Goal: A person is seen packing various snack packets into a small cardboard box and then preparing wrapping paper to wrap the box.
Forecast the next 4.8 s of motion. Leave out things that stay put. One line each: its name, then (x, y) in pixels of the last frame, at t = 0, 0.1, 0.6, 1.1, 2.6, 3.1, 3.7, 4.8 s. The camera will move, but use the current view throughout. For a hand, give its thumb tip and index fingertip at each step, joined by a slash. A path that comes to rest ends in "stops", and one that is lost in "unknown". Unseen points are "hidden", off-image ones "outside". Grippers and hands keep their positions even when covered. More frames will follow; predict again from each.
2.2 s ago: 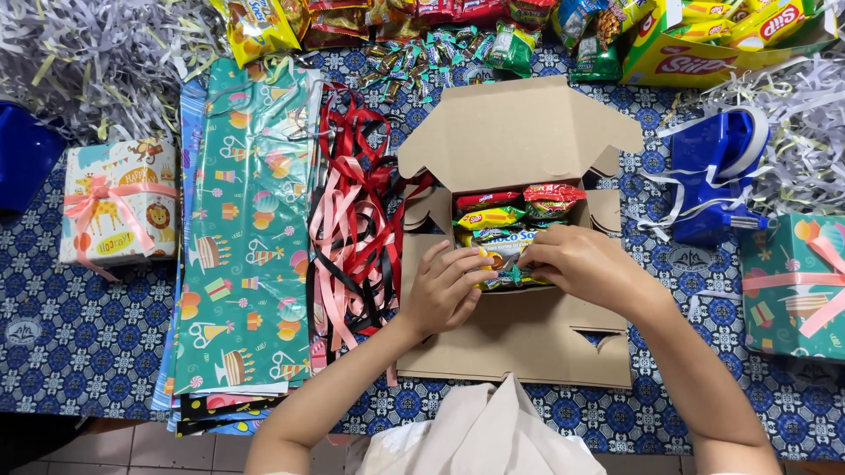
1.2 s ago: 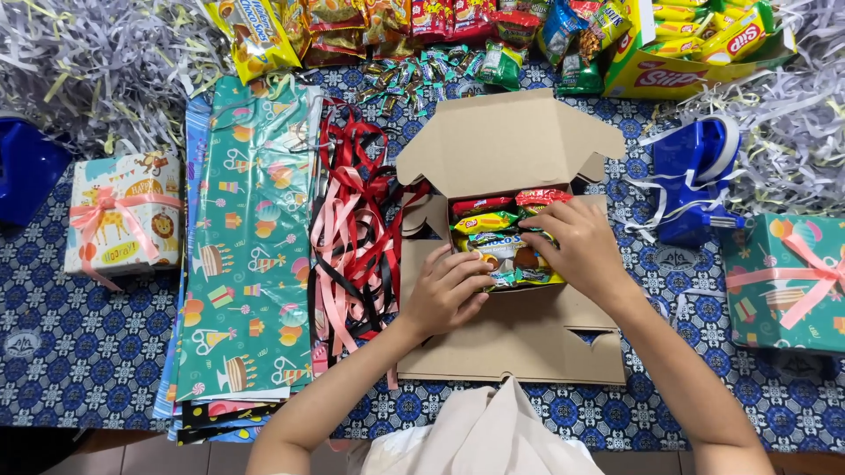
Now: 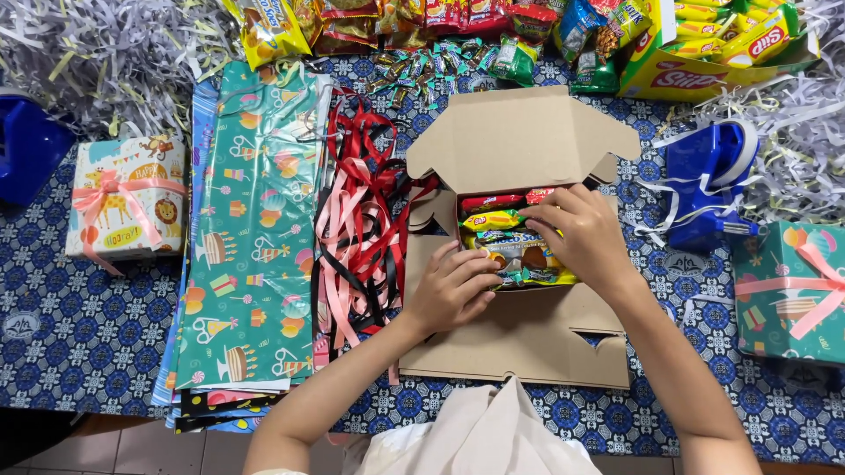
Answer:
left hand: (495, 293)/(500, 279) (486, 294)/(500, 272) (474, 243)/(480, 232) (476, 214)/(475, 175) (479, 214)/(486, 190) (478, 216)/(473, 204) (474, 204)/(468, 194) (485, 211)/(467, 195)
right hand: (526, 219)/(527, 213) (523, 206)/(527, 201) (506, 199)/(511, 202) (512, 195)/(517, 196) (509, 221)/(516, 196) (521, 192)/(531, 185) (510, 199)/(522, 184) (511, 194)/(520, 187)

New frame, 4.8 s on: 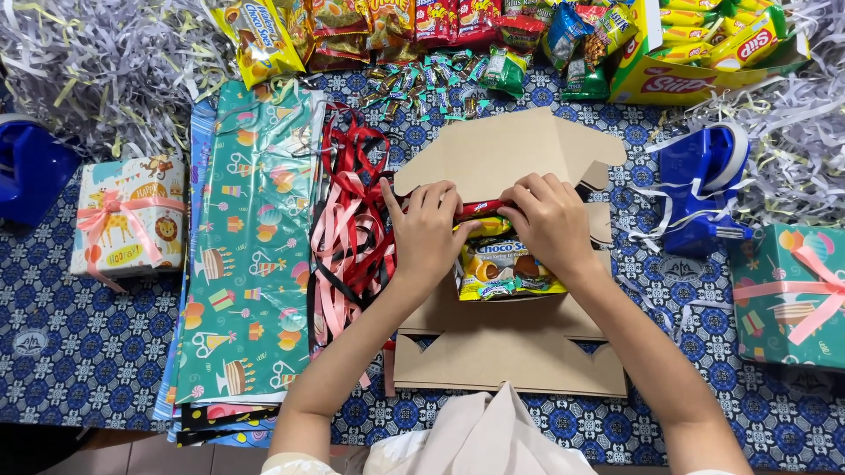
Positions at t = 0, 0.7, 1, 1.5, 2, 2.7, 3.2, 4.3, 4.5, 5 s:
small patterned cardboard box: (512, 240) (516, 240) (519, 237) (517, 228) (516, 229) (519, 204) (514, 196) (510, 191) stops
left hand: (475, 222)/(456, 207) (476, 216)/(458, 214) (468, 218)/(474, 194) (473, 298)/(440, 267) (496, 284)/(460, 260) (513, 259)/(465, 200) (494, 249)/(486, 243) stops
right hand: (499, 204)/(507, 198) (559, 186)/(577, 213) (568, 173)/(557, 183) (581, 181)/(576, 192) (588, 214)/(580, 222) (559, 243)/(566, 225) (555, 244)/(572, 224) (493, 281)/(524, 226) (496, 264)/(529, 215) (513, 245)/(543, 209)

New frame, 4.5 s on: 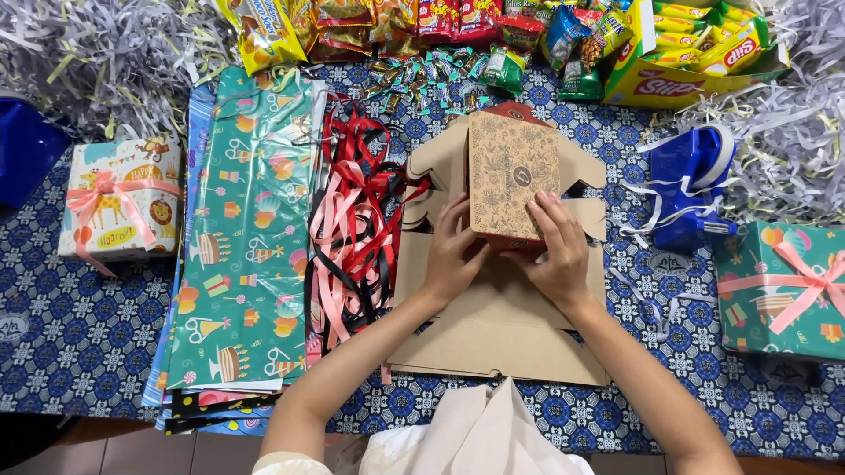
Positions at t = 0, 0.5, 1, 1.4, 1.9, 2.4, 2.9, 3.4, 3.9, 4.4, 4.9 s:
small patterned cardboard box: (512, 182) (514, 179) (515, 176) (513, 177) (508, 177) (510, 178) (503, 204) (496, 204) (528, 169) (545, 179) (541, 177)
left hand: (495, 242)/(492, 228) (498, 243)/(493, 230) (493, 237)/(492, 229) (484, 236)/(474, 206) (475, 239)/(467, 186) (470, 249)/(466, 192) (452, 218)/(439, 184) (445, 223)/(424, 193) (481, 237)/(463, 200) (503, 263)/(515, 251) (464, 223)/(462, 187)
right hand: (496, 252)/(530, 204) (514, 233)/(543, 199) (513, 237)/(543, 196) (510, 240)/(535, 197) (525, 247)/(515, 204) (524, 230)/(531, 195) (550, 237)/(574, 189) (566, 220)/(571, 206) (584, 211)/(609, 180) (600, 212)/(615, 178) (576, 210)/(597, 179)

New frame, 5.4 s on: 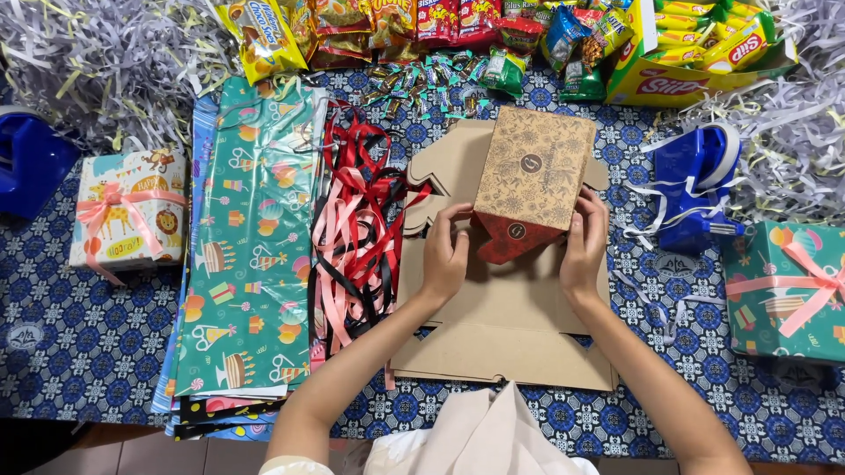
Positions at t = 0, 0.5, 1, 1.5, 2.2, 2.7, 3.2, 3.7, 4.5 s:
small patterned cardboard box: (533, 174) (513, 174) (507, 167) (507, 162) (502, 159) (500, 151) (507, 152) stops
left hand: (462, 234)/(468, 205) (487, 246)/(480, 199) (465, 224)/(467, 194) (467, 221)/(464, 193) (467, 221)/(460, 188) (470, 224)/(462, 187) (468, 232)/(467, 207) (470, 240)/(485, 215) (482, 241)/(486, 218)
right hand: (580, 215)/(575, 199) (582, 220)/(587, 227) (510, 245)/(534, 247) (515, 219)/(536, 224) (517, 214)/(527, 216) (505, 219)/(537, 208) (507, 213)/(537, 213) (510, 208)/(537, 214) (514, 204)/(547, 198)

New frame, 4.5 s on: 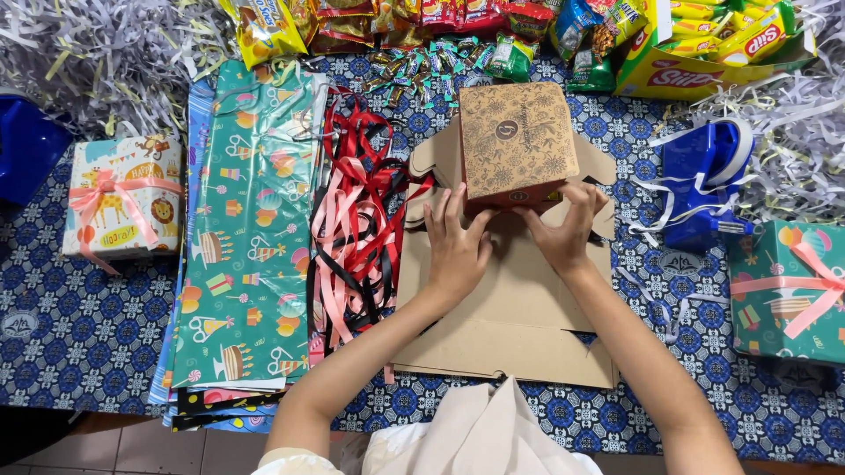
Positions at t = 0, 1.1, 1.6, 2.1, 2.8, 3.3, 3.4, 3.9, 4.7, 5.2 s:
small patterned cardboard box: (518, 144) (516, 143) (513, 145) (510, 148) (518, 196) (513, 192) (512, 191) (513, 184) stops
left hand: (485, 236)/(490, 213) (487, 235)/(490, 214) (490, 236)/(486, 219) (482, 228)/(455, 185) (467, 220)/(446, 210) (449, 222)/(444, 183) (452, 235)/(445, 178) (466, 222)/(442, 172) (460, 221)/(442, 173) (459, 224)/(442, 174)
right hand: (519, 199)/(554, 193) (546, 196)/(543, 182) (542, 193)/(543, 186) (585, 192)/(557, 156) (601, 183)/(574, 145) (587, 187)/(576, 163) (583, 189)/(572, 154) (561, 200)/(546, 184) (465, 229)/(464, 179) (464, 226)/(465, 179)

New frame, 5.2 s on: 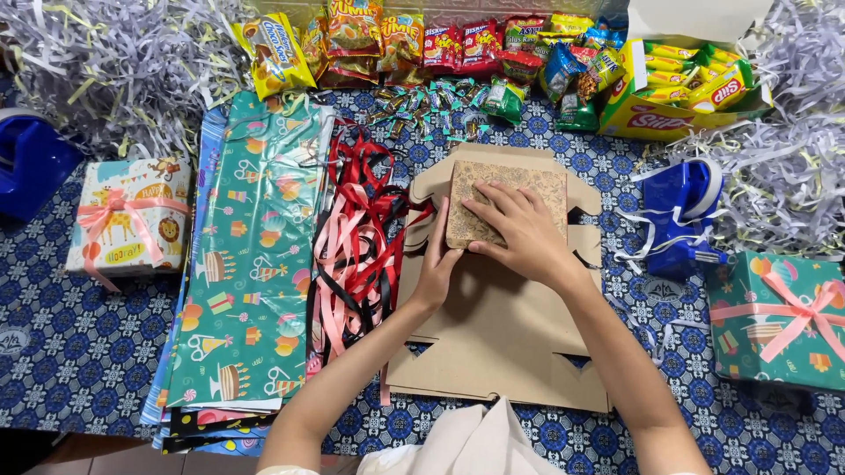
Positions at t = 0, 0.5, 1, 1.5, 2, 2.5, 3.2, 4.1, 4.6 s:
left hand: (459, 247)/(443, 200) (458, 248)/(445, 198) (459, 247)/(445, 198) (460, 244)/(448, 200) (458, 244)/(456, 207) (472, 249)/(466, 248) (533, 263)/(527, 253) (533, 256)/(544, 253) (537, 256)/(544, 254)
right hand: (464, 249)/(465, 205) (470, 244)/(455, 217) (469, 243)/(454, 216) (472, 247)/(455, 224) (474, 247)/(458, 233) (558, 264)/(545, 204) (560, 264)/(548, 199) (554, 253)/(540, 194) (550, 245)/(542, 196)

